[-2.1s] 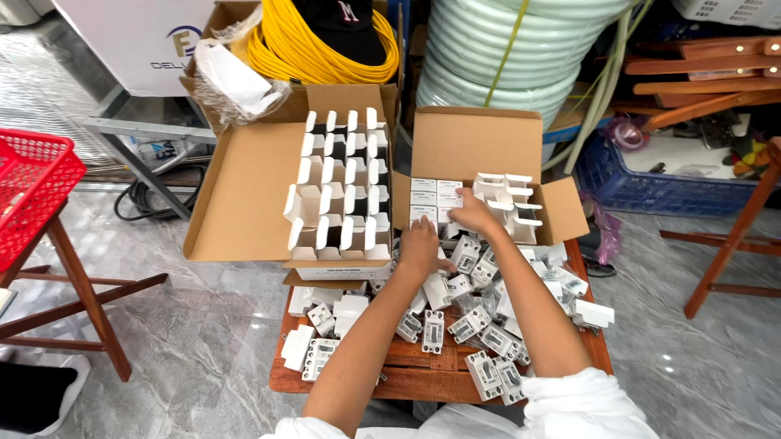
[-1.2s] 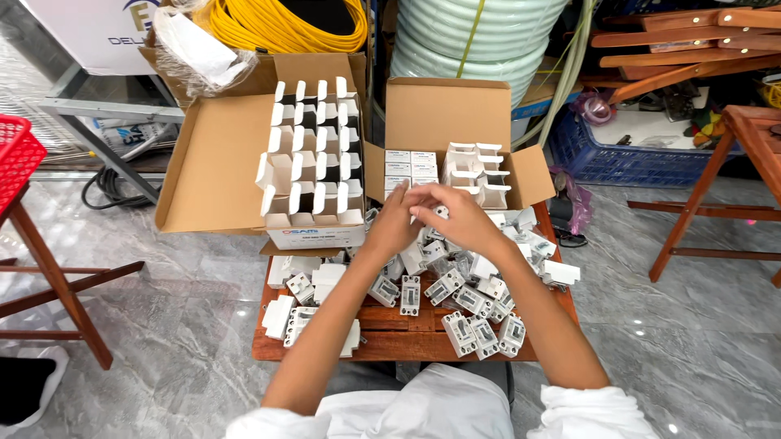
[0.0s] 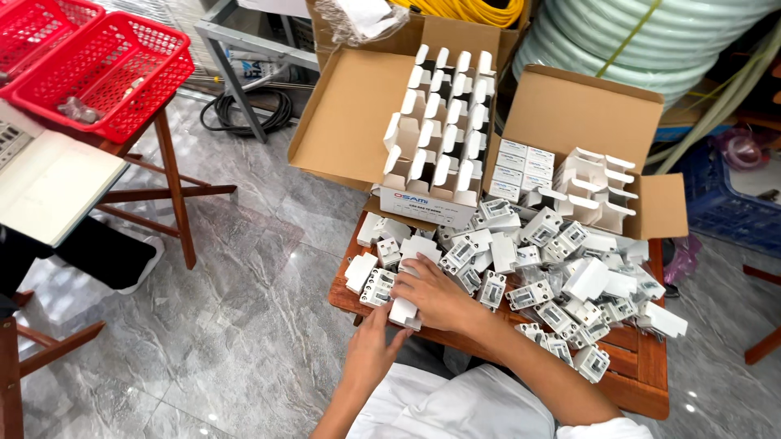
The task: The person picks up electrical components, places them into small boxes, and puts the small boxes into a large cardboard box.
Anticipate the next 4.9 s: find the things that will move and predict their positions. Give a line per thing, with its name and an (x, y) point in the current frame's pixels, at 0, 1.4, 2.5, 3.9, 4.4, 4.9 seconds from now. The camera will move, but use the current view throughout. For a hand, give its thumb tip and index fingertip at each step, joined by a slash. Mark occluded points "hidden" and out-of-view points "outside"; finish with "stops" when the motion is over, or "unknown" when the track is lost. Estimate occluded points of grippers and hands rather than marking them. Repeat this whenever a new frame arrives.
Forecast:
white circuit breaker: (406, 310) (453, 254) (450, 269) (474, 265) (479, 271) (478, 276)
left hand: (409, 330)/(395, 305) (438, 251)/(469, 244) (426, 253)/(457, 241) (461, 273)/(466, 247) (469, 289)/(457, 242) (464, 281)/(459, 248)
right hand: (411, 307)/(397, 297) (459, 286)/(470, 275) (469, 301)/(475, 276) (499, 286)/(499, 256) (498, 292)/(498, 257) (494, 298)/(498, 264)

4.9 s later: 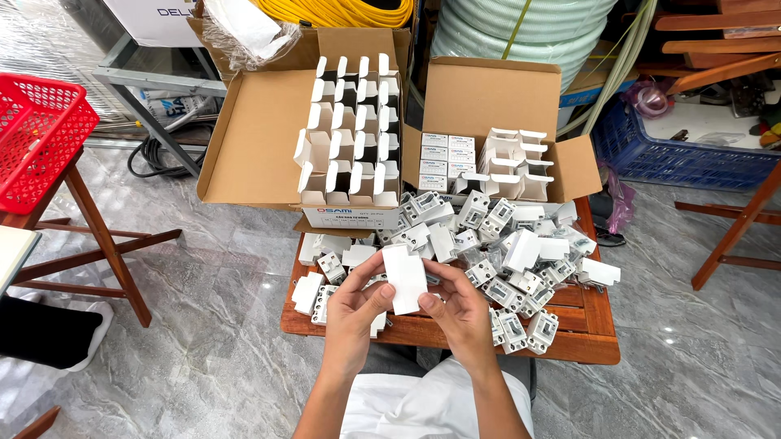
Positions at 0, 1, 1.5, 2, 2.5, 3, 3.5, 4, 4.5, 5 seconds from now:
white circuit breaker: (405, 278) (418, 277) (426, 283) (433, 287) (428, 286) (422, 285) (433, 283) stops
left hand: (391, 287)/(386, 254) (407, 298)/(398, 258) (429, 321)/(414, 262) (435, 327)/(422, 269) (432, 322)/(416, 261) (427, 315)/(411, 259) (427, 311)/(415, 263) stops
right hand: (422, 297)/(423, 262) (433, 288)/(429, 260) (447, 280)/(442, 251) (452, 280)/(440, 257) (449, 283)/(439, 259) (442, 288)/(436, 253) (450, 279)/(432, 253) (454, 276)/(439, 260) (453, 279)/(439, 255) (453, 277)/(433, 251)

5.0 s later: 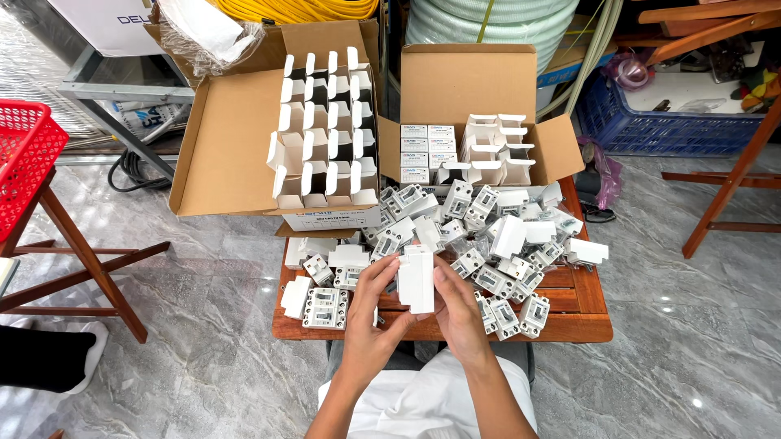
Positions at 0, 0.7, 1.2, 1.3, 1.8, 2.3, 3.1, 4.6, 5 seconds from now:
white circuit breaker: (416, 279) (410, 276) (417, 278) (417, 277) (418, 272) (423, 262) (425, 278) (423, 271) (472, 276)
left hand: (417, 308)/(399, 262) (422, 309)/(389, 256) (426, 310)/(398, 254) (423, 307)/(398, 253) (422, 305)/(399, 251) (420, 300)/(410, 261) (418, 301)/(408, 268) (426, 293)/(412, 260) (457, 257)/(462, 239)
right hand: (436, 270)/(415, 245) (429, 275)/(420, 254) (433, 268)/(409, 267) (433, 267)/(405, 268) (434, 265)/(407, 261) (440, 263)/(422, 254) (439, 266)/(425, 262) (449, 262)/(430, 266) (475, 270)/(470, 266)

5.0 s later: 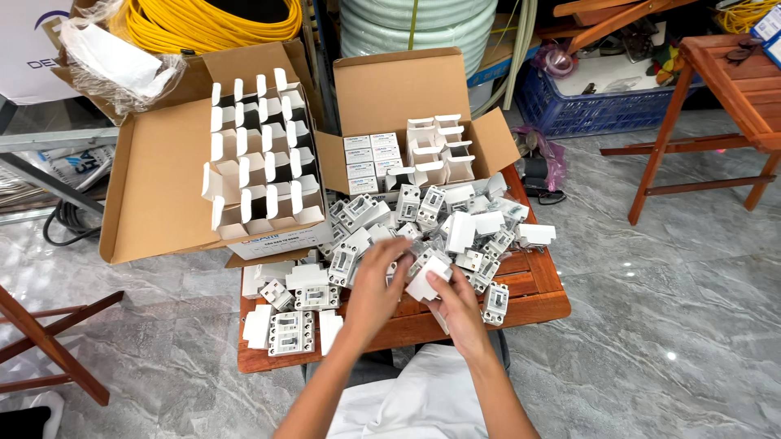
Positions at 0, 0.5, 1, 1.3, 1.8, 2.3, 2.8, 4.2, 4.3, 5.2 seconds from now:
white circuit breaker: (427, 277) (477, 290) (485, 297) (486, 303) (379, 343) (391, 310) (379, 315) (391, 320) stops
small white product box: (399, 178) (403, 177) (401, 157) (394, 256) (370, 351) (385, 327) (377, 327) (393, 316) stops
left hand: (410, 261)/(413, 241) (428, 177)/(401, 199) (396, 162)/(392, 152) (405, 276)/(383, 244) (389, 346)/(383, 314) (397, 338)/(373, 303) (393, 336)/(373, 304) (391, 336)/(383, 308) stops
right hand: (429, 271)/(425, 267) (481, 288)/(477, 274) (491, 294)/(486, 280) (493, 298)/(489, 283) (379, 357)/(374, 325) (383, 317)/(392, 298) (376, 326)/(384, 305) (389, 321)/(390, 314) (425, 293)/(420, 287) (489, 212)/(491, 212)

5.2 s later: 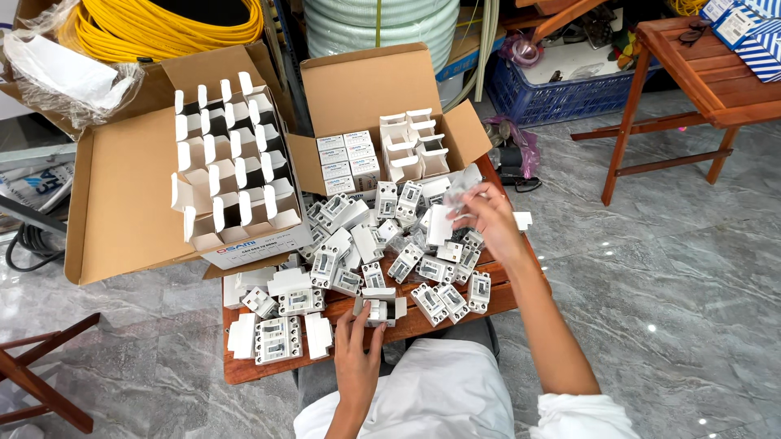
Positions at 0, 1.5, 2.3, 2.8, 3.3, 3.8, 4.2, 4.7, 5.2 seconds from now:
small white product box: (378, 309) (378, 308) (377, 308) (381, 307) (378, 307) (378, 309) (378, 308) (378, 311) (385, 194)
left hand: (381, 328)/(371, 305) (381, 330)/(369, 306) (379, 331)/(368, 305) (376, 335)/(365, 310) (378, 326)/(372, 317) (377, 325)/(360, 297) (371, 325)/(374, 309) (372, 326)/(358, 299) (384, 250)/(351, 216)
right hand: (462, 198)/(464, 198) (394, 309)/(377, 297) (387, 321)/(376, 307) (398, 335)/(402, 305) (392, 319)/(395, 297) (390, 315)/(382, 306) (390, 319)/(382, 311) (384, 322)/(381, 309) (396, 208)/(391, 179)

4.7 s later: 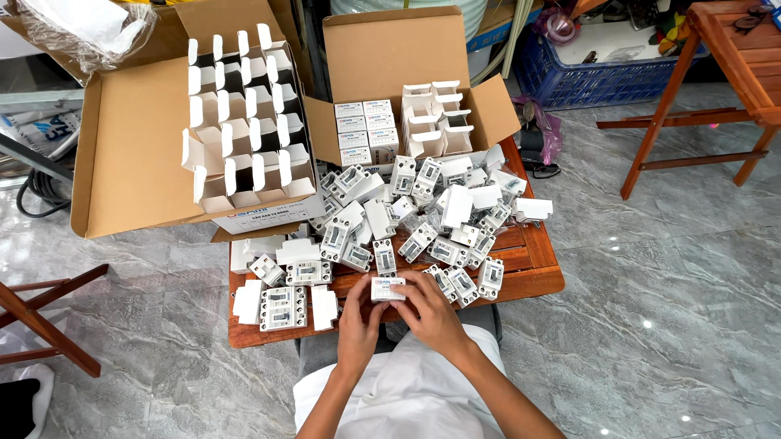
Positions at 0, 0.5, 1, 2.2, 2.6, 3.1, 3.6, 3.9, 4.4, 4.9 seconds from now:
small white product box: (388, 289) (407, 170) (386, 134) (392, 141) (389, 147) (394, 156) stops
white circuit breaker: (384, 257) (384, 257) (384, 257) (384, 257) (384, 257) (384, 257) (384, 257) (384, 257) (384, 257) (404, 255)
left hand: (380, 304)/(368, 276) (402, 229)/(371, 190) (405, 188)/(369, 159) (406, 193)/(373, 158) (405, 192)/(373, 157) (409, 196)/(376, 160) (405, 195)/(375, 163) (392, 196)/(384, 162) (371, 321)/(366, 302) (380, 302)/(374, 279)
right hand: (394, 301)/(392, 288) (418, 186)/(416, 154) (392, 144)/(388, 120) (398, 152)/(396, 132) (385, 138)/(398, 120) (393, 117)/(405, 127) (377, 98)/(394, 83) (399, 147)/(390, 128) (380, 277)/(406, 250) (394, 272)/(412, 271)

